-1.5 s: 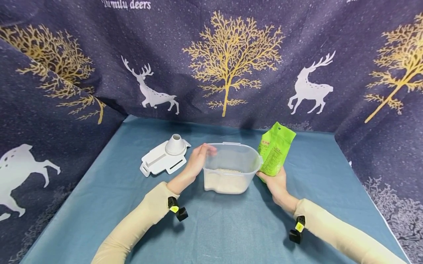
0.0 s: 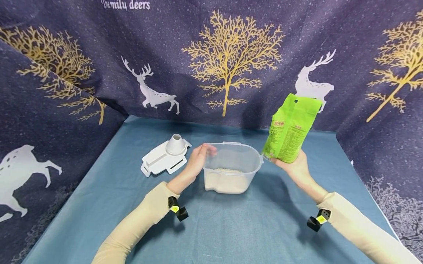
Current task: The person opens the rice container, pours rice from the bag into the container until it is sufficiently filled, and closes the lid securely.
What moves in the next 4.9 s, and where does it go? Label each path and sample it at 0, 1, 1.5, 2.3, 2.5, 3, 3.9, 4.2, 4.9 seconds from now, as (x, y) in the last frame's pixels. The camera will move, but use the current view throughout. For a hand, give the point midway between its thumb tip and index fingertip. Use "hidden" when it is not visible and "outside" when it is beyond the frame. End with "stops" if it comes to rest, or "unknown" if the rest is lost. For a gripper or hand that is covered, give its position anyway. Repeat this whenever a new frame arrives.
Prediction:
green rice bag: (291, 129) (278, 135) (268, 138) (259, 142) (257, 143) (254, 145) (250, 145) (249, 146) (248, 147)

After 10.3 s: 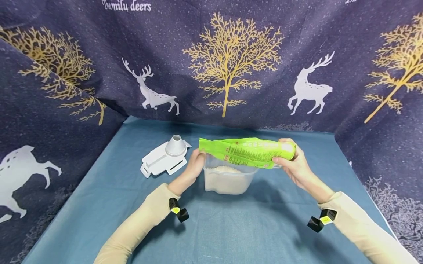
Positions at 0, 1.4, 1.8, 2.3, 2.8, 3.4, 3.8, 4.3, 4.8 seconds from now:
green rice bag: (248, 152) (251, 150) (252, 150) (252, 150) (252, 150) (254, 148) stops
right hand: (276, 151) (280, 147) (280, 146) (280, 146) (281, 145) (284, 143) stops

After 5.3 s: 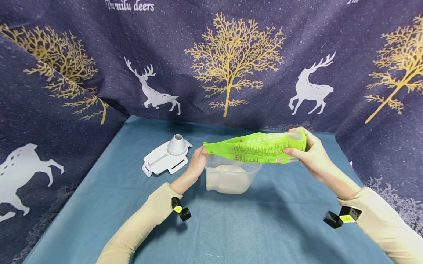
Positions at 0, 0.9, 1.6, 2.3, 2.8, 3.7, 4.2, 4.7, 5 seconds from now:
right hand: (286, 143) (283, 144) (282, 142) (281, 142) (281, 140) (280, 141) (280, 150) (283, 146) (285, 143)

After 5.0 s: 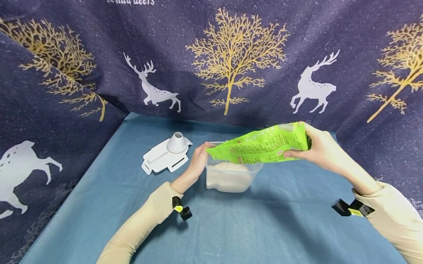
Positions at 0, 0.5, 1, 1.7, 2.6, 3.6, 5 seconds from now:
green rice bag: (260, 145) (263, 143) (264, 144) (265, 135) (263, 138) (258, 143) (267, 145)
right hand: (287, 143) (292, 138) (288, 132) (287, 124) (289, 124) (283, 149) (301, 139)

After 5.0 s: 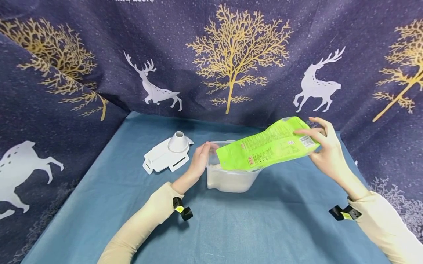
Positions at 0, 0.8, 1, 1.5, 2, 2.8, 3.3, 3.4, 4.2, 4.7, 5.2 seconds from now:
green rice bag: (269, 145) (279, 131) (279, 133) (280, 139) (279, 151) (278, 156) stops
left hand: (213, 145) (213, 145) (214, 145) (213, 145) (213, 145) (214, 145) (215, 145) (215, 145) (193, 137) (174, 137) (168, 143)
right hand: (303, 139) (309, 137) (305, 147) (286, 159) (281, 167) (285, 170) (291, 157) (290, 153) (259, 145) (257, 147) (257, 148)

